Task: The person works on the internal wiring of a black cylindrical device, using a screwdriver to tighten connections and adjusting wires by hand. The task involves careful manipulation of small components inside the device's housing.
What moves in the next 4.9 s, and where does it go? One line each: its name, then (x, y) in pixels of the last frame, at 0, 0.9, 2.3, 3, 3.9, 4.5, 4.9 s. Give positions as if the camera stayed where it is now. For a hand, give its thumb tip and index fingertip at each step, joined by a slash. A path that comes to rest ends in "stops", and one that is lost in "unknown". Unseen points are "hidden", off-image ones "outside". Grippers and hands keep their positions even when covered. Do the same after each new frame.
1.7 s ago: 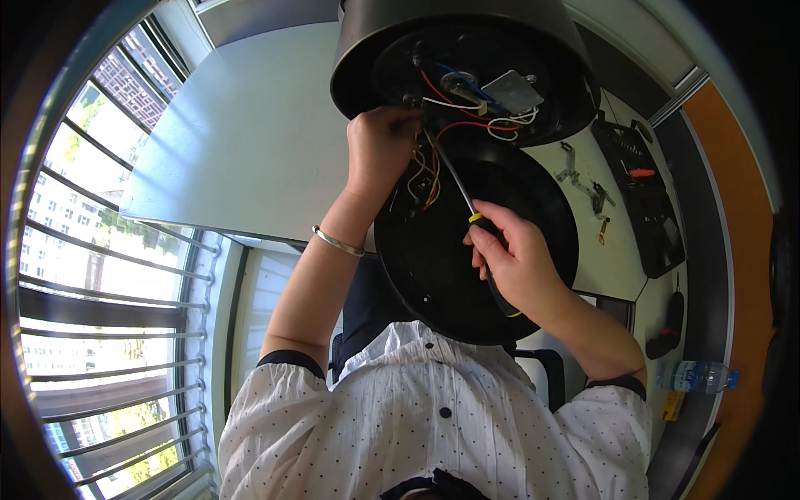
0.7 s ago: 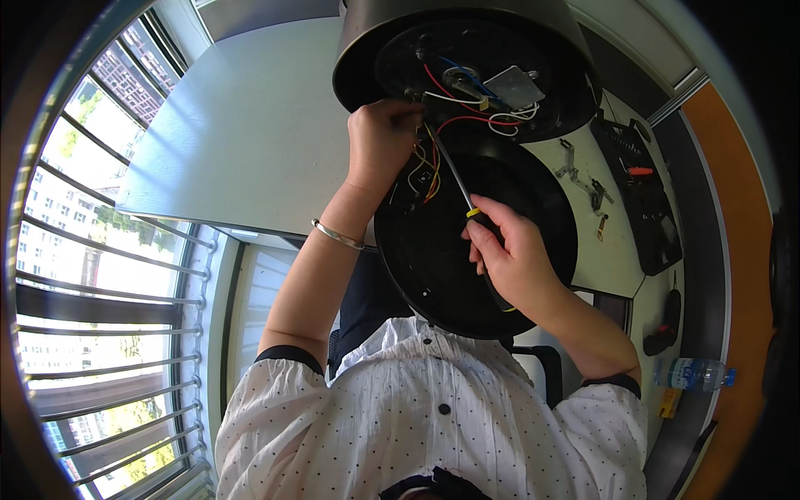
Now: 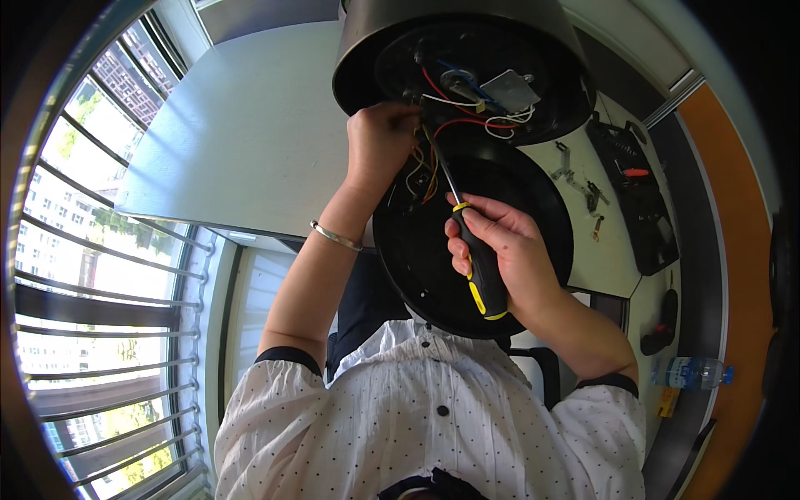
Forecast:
black and yellow screwdriver: (464, 215) (571, 228) (579, 232) hidden hidden hidden (596, 237)
bunch of yellow, red and white wires: (424, 161) (421, 162) (417, 162) (427, 172) (442, 184) (436, 177) (437, 171)
left hand: (414, 120)/(417, 113) (412, 124)/(411, 116) (404, 137)/(406, 130) (415, 198)/(413, 186) (394, 178)/(395, 170) (372, 184)/(371, 180) (363, 184)/(356, 181)
right hand: (469, 207)/(452, 200) (575, 245)/(567, 218) (592, 218)/(587, 197) (415, 213)/(406, 188) (436, 217)/(428, 207) (460, 188)/(446, 180) (472, 263)/(436, 245)

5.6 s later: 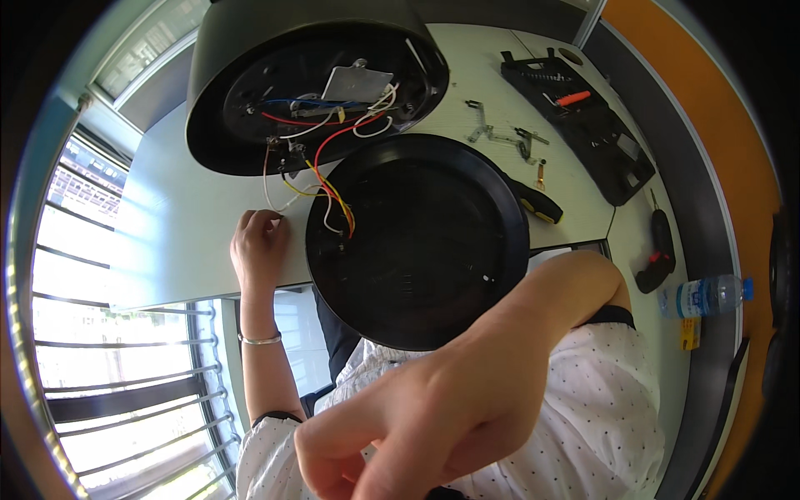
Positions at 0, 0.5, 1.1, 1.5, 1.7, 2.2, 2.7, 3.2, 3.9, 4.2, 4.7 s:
left hand: (279, 223)/(275, 221) (286, 217)/(281, 214) (302, 186)/(302, 186) (304, 178)/(302, 172) (306, 180)/(304, 175) (296, 172)/(299, 169) (301, 160)/(305, 161) (299, 157)/(297, 157) (298, 155)/(299, 158) (299, 152)/(296, 154) (299, 155)/(299, 142)
right hand: outside (338, 235)/(326, 227) (322, 170)/(329, 168) (316, 166)/(320, 171) (317, 168)/(323, 174) (324, 164)/(331, 164) (319, 162)/(329, 165) (315, 161)/(324, 164) stops

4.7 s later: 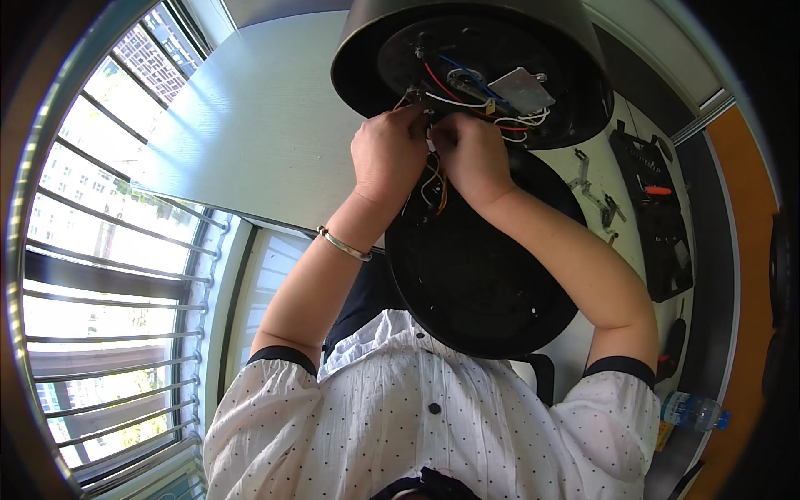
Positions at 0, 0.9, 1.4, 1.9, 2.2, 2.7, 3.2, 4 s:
right hand: (435, 132)/(439, 136) (433, 127)/(435, 134) (433, 127)/(435, 132) (434, 128)/(437, 132) (434, 126)/(435, 130) (430, 128)/(430, 130) stops

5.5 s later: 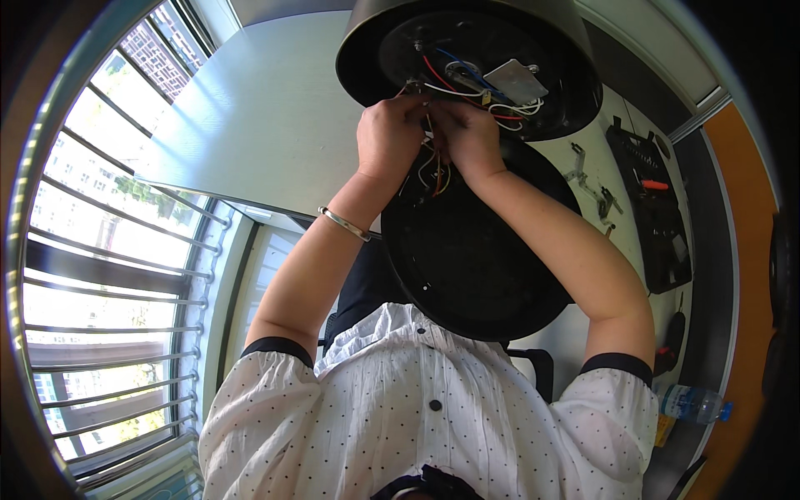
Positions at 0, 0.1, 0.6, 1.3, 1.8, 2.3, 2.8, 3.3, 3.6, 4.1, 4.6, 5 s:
left hand: (421, 109)/(426, 100) (418, 109)/(422, 98) (424, 110)/(426, 94) (422, 113)/(422, 92) (423, 113)/(428, 94) (421, 115)/(432, 101) (424, 112)/(431, 99) (426, 111)/(430, 99) (425, 108)/(430, 98) (416, 111)/(421, 96) (340, 154)/(340, 144) (368, 155)/(372, 153)
right hand: (434, 108)/(425, 116) (433, 107)/(425, 117) (435, 108)/(428, 109) (438, 109)/(431, 108) stops

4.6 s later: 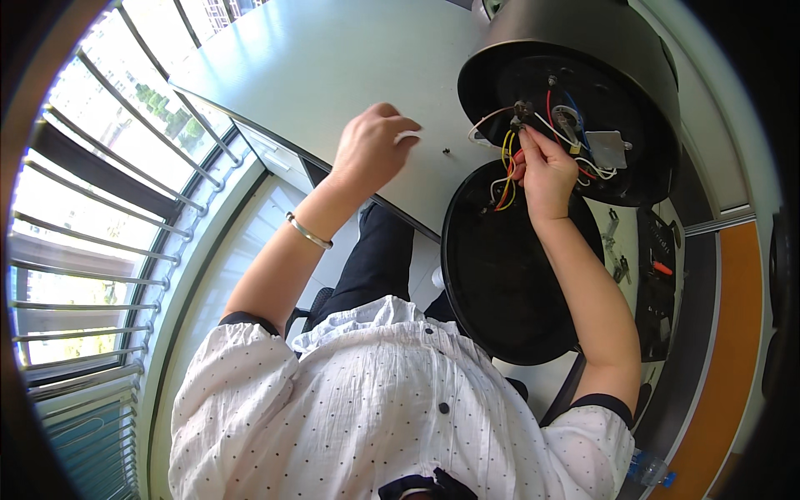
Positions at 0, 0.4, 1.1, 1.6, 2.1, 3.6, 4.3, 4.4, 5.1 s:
left hand: (412, 137)/(416, 127) (433, 148)/(436, 147) (492, 131)/(498, 125) (501, 124)/(501, 120) (502, 127)/(503, 123) (500, 129)/(502, 131) (502, 137)/(508, 141) (504, 137)/(512, 139) (499, 127)/(508, 131)
right hand: (521, 131)/(518, 125) (517, 133)/(514, 126) (511, 130)/(511, 123) (514, 132)/(506, 127) (514, 132)/(507, 123) (512, 139)/(502, 137) (514, 142)/(504, 129) (518, 141)/(509, 124) (519, 143)/(503, 126)

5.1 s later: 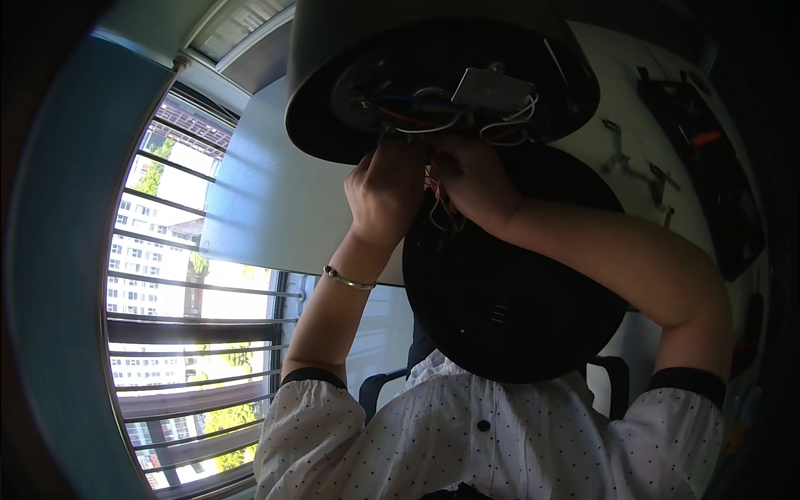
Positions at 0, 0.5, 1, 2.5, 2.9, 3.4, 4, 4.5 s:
bunch of yellow, red and white wires: (434, 187) (436, 186) (439, 182) (448, 180) (449, 181) (449, 178) (439, 178) (438, 180)
left hand: (411, 152)/(419, 150) (408, 148)/(405, 144) (414, 147)/(413, 137) (424, 147)/(425, 132) (425, 146)/(428, 134) (426, 143)/(428, 133) (417, 144)/(417, 134) (409, 144)/(409, 133)
right hand: (436, 152)/(414, 149) (440, 153)/(413, 143) (430, 153)/(419, 156) (440, 137)/(433, 137) (442, 138)/(434, 137) (440, 144)/(434, 137) (556, 180)/(545, 153) (650, 239)/(657, 214)

